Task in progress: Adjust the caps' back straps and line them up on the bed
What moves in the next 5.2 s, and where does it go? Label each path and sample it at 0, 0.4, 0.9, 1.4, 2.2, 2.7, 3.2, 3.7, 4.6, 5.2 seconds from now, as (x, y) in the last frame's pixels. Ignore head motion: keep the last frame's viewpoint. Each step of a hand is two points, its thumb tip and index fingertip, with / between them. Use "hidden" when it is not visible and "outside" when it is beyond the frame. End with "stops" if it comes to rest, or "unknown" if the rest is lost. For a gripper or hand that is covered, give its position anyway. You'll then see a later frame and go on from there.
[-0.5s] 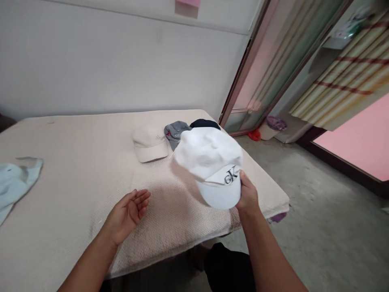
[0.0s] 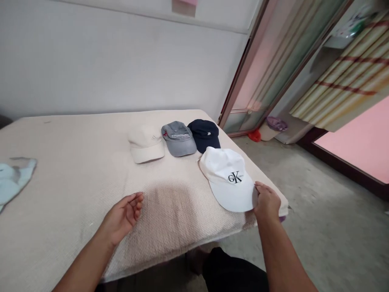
white CK logo cap: (227, 177) (200, 182) stops
pale blue polo cap: (11, 182) (11, 182) (11, 182) outside (77, 230) (68, 252) (91, 259) (98, 253) (104, 266) (105, 267)
left hand: (137, 197)/(140, 195) (101, 202)/(96, 200) outside outside (41, 220)/(55, 219) (44, 229)/(61, 226) (70, 242)/(98, 221) (89, 210)/(95, 207) (104, 211)/(109, 211) (99, 212)/(107, 210)
right hand: (256, 187)/(256, 183) (206, 180)/(202, 178) (110, 212)/(105, 217) (88, 221)/(85, 224) (106, 232)/(102, 217) (110, 264)/(113, 240) (126, 200)/(124, 200) (141, 185)/(140, 184) (128, 192)/(128, 194) (129, 197)/(132, 201)

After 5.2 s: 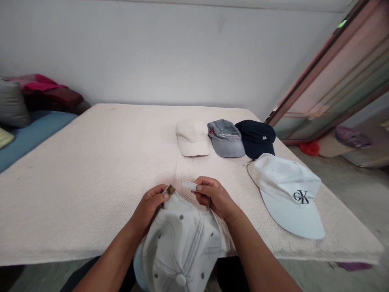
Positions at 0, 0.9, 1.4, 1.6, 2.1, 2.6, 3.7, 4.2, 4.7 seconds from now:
pale blue polo cap: (181, 246) (182, 249) (181, 251) (182, 251) (182, 253) (182, 254) (183, 254) (182, 256) (180, 252)
left hand: (171, 194)/(174, 194) (174, 196)/(172, 199) (177, 198)/(177, 202) (178, 200)/(178, 204) (179, 201)/(179, 207) (181, 202)/(180, 209) (180, 203)/(181, 207) (182, 208)/(185, 203) (178, 201)/(183, 204)
right hand: (195, 188)/(197, 192) (191, 192)/(195, 199) (189, 197)/(191, 203) (189, 197)/(191, 206) (187, 202)/(189, 208) (188, 202)/(191, 208) (188, 197)/(190, 207) (186, 198)/(182, 195) (190, 194)/(184, 202)

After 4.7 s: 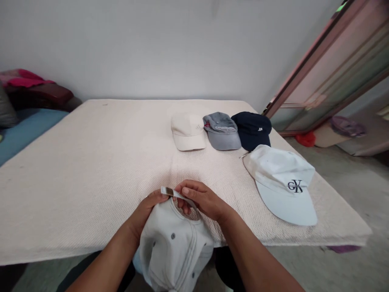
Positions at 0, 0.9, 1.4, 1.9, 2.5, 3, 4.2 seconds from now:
pale blue polo cap: (173, 245) (177, 248) (173, 237) (202, 201) (220, 187) (219, 188) hidden
left hand: (172, 196)/(177, 198) (175, 206)/(179, 207) (168, 188)/(168, 189) (166, 170)/(181, 171) (206, 184)/(210, 183) (211, 187)/(213, 186) unknown
right hand: (184, 188)/(178, 196) (177, 203)/(183, 203) (189, 196)/(189, 201) (222, 173)/(220, 172) (237, 167)/(235, 163) (242, 169)/(240, 163) unknown

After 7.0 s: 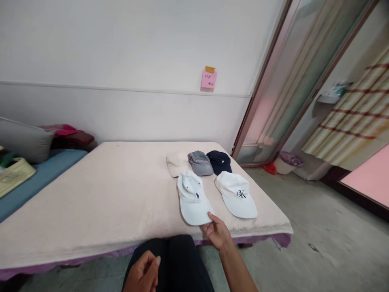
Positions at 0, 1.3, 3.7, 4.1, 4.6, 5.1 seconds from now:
pale blue polo cap: (193, 197) (148, 246) (137, 238) (106, 177) (97, 190) (94, 193)
right hand: (206, 212)/(207, 211) (162, 244)/(156, 228) (167, 206)/(158, 206) (165, 215)/(159, 218) (154, 223)/(153, 227) (153, 226)/(153, 229)

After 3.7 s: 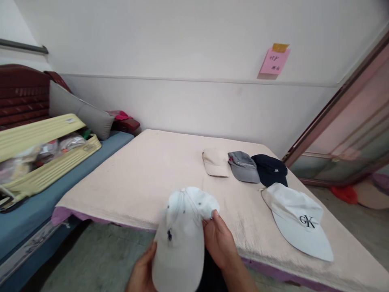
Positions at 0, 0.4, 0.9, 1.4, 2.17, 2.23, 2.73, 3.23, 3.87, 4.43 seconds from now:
white CK logo cap: (298, 217) (298, 217) (298, 217) (298, 217) (298, 217) (298, 217) (298, 217) (297, 212) (219, 210) (221, 235)
pale blue polo cap: (182, 234) (152, 161) (142, 171) (140, 173) (150, 175) stops
right hand: (214, 209)/(201, 204) (206, 216)/(197, 216) (193, 220)/(190, 222) (191, 222)/(189, 224) (195, 225)/(193, 225) (202, 225)/(199, 224) (305, 256)/(311, 257) (313, 244)/(318, 250) (246, 262)/(238, 260) (245, 263)/(240, 241)

